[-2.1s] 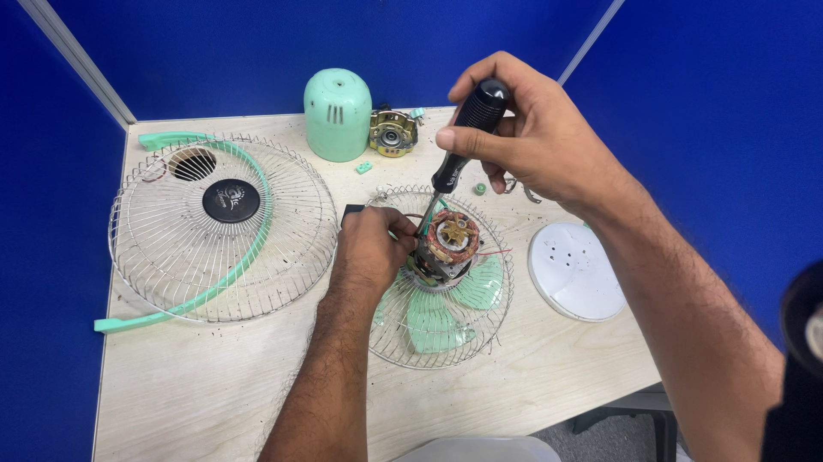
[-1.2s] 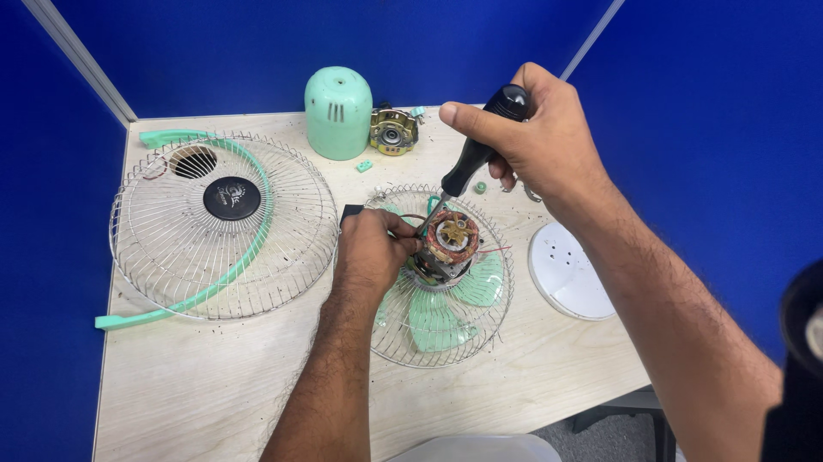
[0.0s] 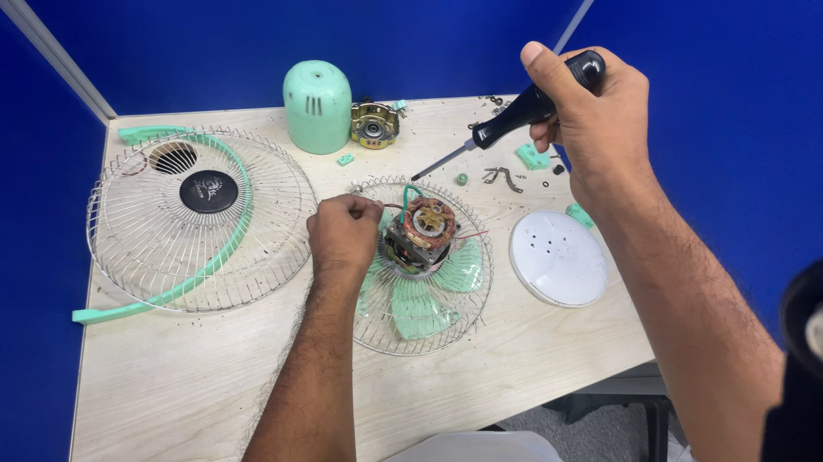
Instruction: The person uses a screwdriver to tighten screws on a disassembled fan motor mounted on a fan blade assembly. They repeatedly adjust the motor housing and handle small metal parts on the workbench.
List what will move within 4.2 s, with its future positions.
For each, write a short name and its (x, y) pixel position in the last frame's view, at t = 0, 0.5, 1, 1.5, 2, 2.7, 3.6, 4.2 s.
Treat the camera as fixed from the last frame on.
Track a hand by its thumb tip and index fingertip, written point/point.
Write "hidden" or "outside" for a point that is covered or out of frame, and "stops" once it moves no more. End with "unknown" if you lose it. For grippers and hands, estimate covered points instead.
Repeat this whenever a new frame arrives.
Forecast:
black-handled screwdriver: (502, 124) (518, 179) (537, 191) (556, 187) (530, 188) (547, 197) (535, 215) (563, 212)
curved metal bracket: (503, 175) (503, 175) (503, 175) (503, 175) (503, 175) (503, 175) (503, 175) (530, 186)
left hand: (377, 208)/(375, 214) (394, 161)/(392, 163) (459, 169)/(460, 162) (478, 164)/(477, 157) (467, 168)/(468, 162) (480, 173)/(481, 170) (531, 276)/(520, 280) (523, 276)/(519, 277)
right hand: (535, 56)/(545, 82) (554, 182)/(540, 194) (550, 193)/(532, 200) (568, 195)/(552, 200) (540, 196)/(526, 198) (553, 210)/(550, 208) (545, 218)/(539, 225) (580, 215)/(571, 221)

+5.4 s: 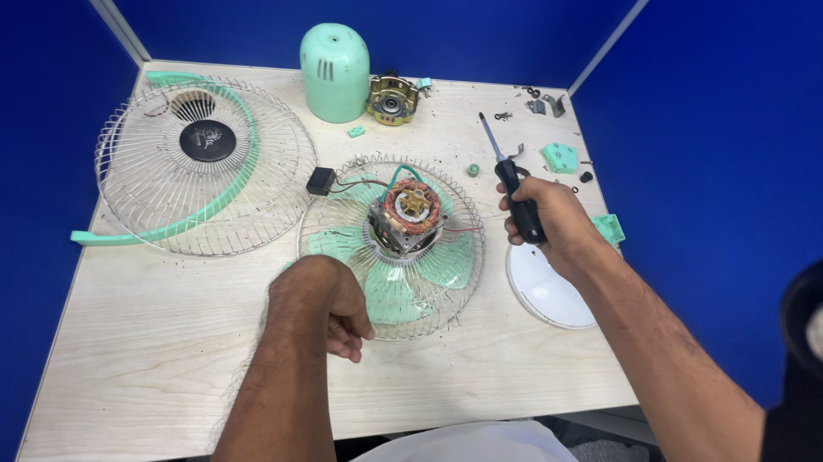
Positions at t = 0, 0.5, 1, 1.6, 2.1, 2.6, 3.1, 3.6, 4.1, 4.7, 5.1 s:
black-handled screwdriver: (509, 180) (397, 104) (355, 94) (453, 120) (509, 156) (490, 194) (490, 198) (493, 202) (501, 207) (516, 230) (525, 240)
fan motor with green blades and wire guard: (405, 222) (405, 222) (405, 222) (405, 222) (409, 222) (419, 227) (422, 226) (420, 226) (419, 226) stops
mint green plastic motor cover: (334, 72) (334, 72) (254, 49) (274, 75) stops
left hand: (370, 333)/(354, 344) (318, 267)/(313, 278) (312, 227)/(312, 238) (345, 245)/(338, 252) (419, 262)/(361, 186) (431, 268)/(379, 201) (428, 267)/(383, 199) (422, 264)/(382, 194) (422, 258)/(380, 192) (351, 226)/(325, 237) (359, 193)/(337, 190)
right hand: (521, 194)/(502, 194) (401, 114)/(404, 99) (371, 119)/(366, 95) (466, 135)/(462, 120) (480, 195)/(493, 190) (469, 246)/(475, 231) (469, 250)/(476, 236) (470, 251)/(478, 238) (475, 249)/(484, 239) (496, 267)/(497, 256) (508, 278)/(510, 270)

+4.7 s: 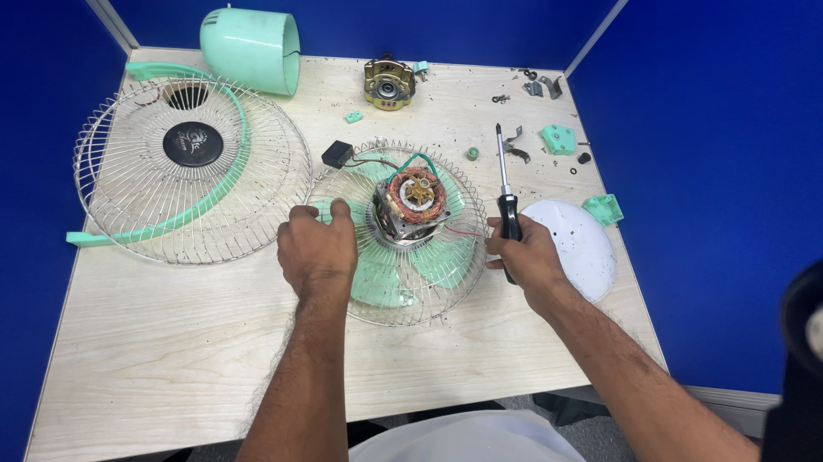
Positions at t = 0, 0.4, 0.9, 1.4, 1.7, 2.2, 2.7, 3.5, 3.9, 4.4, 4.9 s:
black-handled screwdriver: (508, 207) (518, 216) (547, 208) (562, 189) (573, 190) (571, 185) (577, 187) (580, 188) (581, 182) (559, 181) (553, 180)
curved metal bracket: (513, 146) (513, 146) (513, 146) (513, 146) (513, 146) (518, 154) (464, 104) stops
long silver screw: hidden hidden hidden hidden hidden hidden hidden hidden (543, 113) (502, 114) (470, 110)
left hand: (339, 205)/(313, 218) (346, 171)/(324, 169) (451, 110)/(446, 92) (502, 151)/(492, 140) (511, 167)/(505, 149) (514, 170)/(507, 159) (509, 145)/(494, 125) (522, 163)/(512, 150) (530, 118)/(521, 118) (486, 122)/(493, 103) (463, 121)/(478, 102)
right hand: (488, 245)/(489, 233) (500, 255)/(502, 248) (537, 216)/(536, 237) (551, 199)/(549, 209) (561, 200)/(561, 209) (560, 197)/(557, 204) (564, 199)/(562, 204) (567, 200)/(566, 208) (574, 203)/(573, 197) (555, 205)/(555, 197) (542, 199)/(534, 194)

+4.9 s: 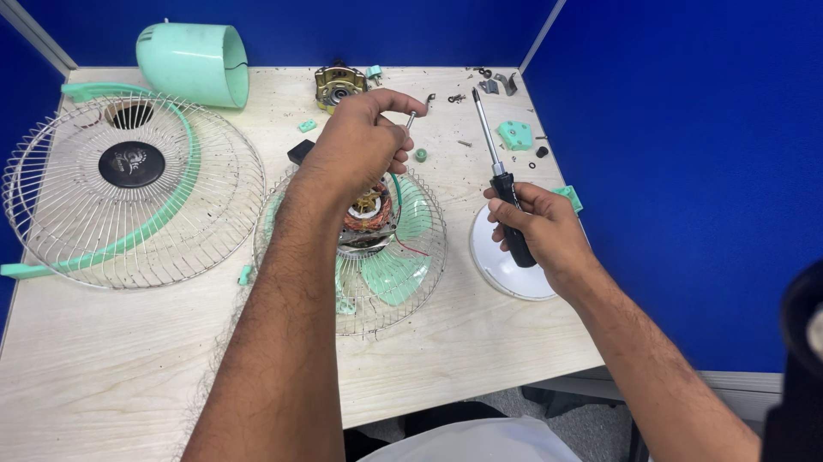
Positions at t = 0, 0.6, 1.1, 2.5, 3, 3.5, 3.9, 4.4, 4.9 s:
black-handled screwdriver: (503, 184) (464, 216) (453, 216) (434, 207) (435, 204) (436, 205) (436, 204) (436, 184) (437, 186)
left hand: (403, 133)/(419, 112) (389, 210)/(399, 206) (380, 220)/(388, 220) (374, 149)/(377, 148) (378, 149)/(375, 144) (362, 148)/(363, 145) (301, 158)/(306, 159) (338, 177)/(327, 210) (337, 183)/(325, 204)
right hand: (493, 203)/(487, 199) (456, 234)/(450, 234) (444, 232)/(439, 231) (407, 228)/(417, 234) (408, 234)/(426, 231) (407, 235)/(427, 232) (409, 221)/(412, 232) (409, 201)/(415, 208) (407, 208)/(420, 208)

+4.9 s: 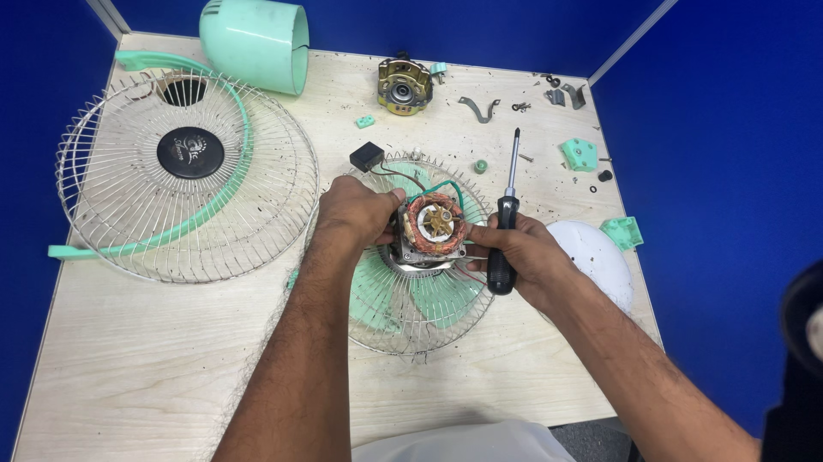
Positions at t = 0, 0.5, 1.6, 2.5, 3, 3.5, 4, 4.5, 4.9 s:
black-handled screwdriver: (508, 209) (507, 209) (508, 210) (563, 216) (593, 203) (575, 198) (552, 172) (552, 169) (575, 139)
brass motor end housing: (404, 86) (404, 86) (404, 86) (404, 86) (404, 86) (404, 86) (411, 78) (410, 88) (465, 89)
long silver screw: hidden hidden hidden hidden (516, 195) (465, 148) (423, 108) (387, 75) (387, 75)
left hand: (401, 195)/(383, 213) (399, 195)/(381, 208) (394, 195)/(384, 211) (435, 142)/(446, 138) (520, 189)/(510, 172) (420, 104)/(412, 108) (427, 124)/(421, 116) (423, 113)/(424, 89) (442, 54)/(435, 47)
right hand: (472, 229)/(485, 230) (469, 228)/(488, 228) (471, 228)/(488, 230) (526, 222)/(532, 232) (544, 210)/(529, 205) (544, 220)/(552, 214) (528, 189)/(535, 189) (521, 182)/(527, 185) (548, 135)/(541, 129)

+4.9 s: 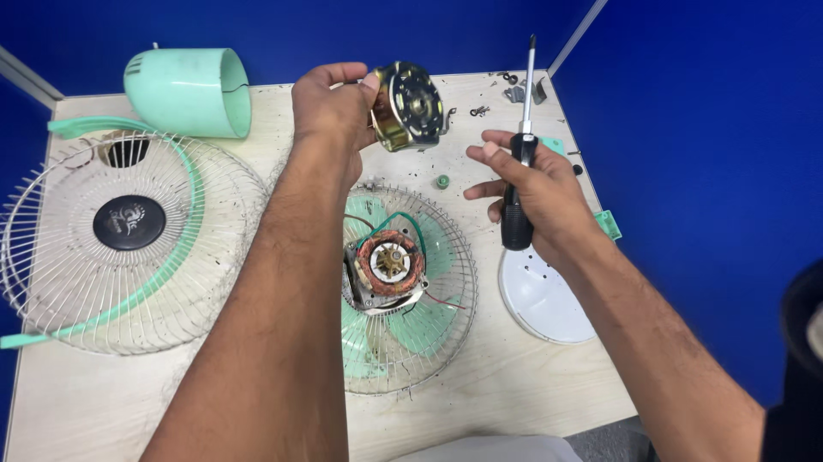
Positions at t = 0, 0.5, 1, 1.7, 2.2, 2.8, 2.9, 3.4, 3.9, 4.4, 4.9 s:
black-handled screwdriver: (523, 148) (482, 181) (452, 235) (446, 239) (446, 236) (444, 224) (443, 225) (492, 209) (464, 269) (404, 288) (408, 282)
fan motor with green blades and wire guard: (386, 272) (386, 272) (386, 272) (386, 272) (386, 272) (386, 272) (386, 272) (386, 272) (389, 263) (399, 254) (404, 254)
brass motor end housing: (406, 107) (413, 166) (393, 239) (389, 248) (391, 249) (384, 235) (382, 238) (313, 220) (275, 268) (293, 288) (275, 288)
left hand: (372, 77)/(366, 70) (346, 141)/(366, 131) (339, 247)/(343, 209) (339, 283)/(351, 228) (353, 296)/(348, 234) (406, 305)/(337, 196) (410, 306)/(340, 199) (346, 264)/(290, 224) (322, 297)/(237, 280) (332, 323)/(256, 288) (321, 325)/(258, 291)
right hand: (491, 150)/(488, 139) (433, 244)/(453, 138) (410, 296)/(425, 210) (409, 293)/(420, 216) (410, 294)/(419, 215) (403, 286)/(417, 198) (403, 289)/(417, 201) (440, 222)/(468, 207) (409, 285)/(416, 276) (387, 312)/(389, 290) (389, 302)/(393, 291)

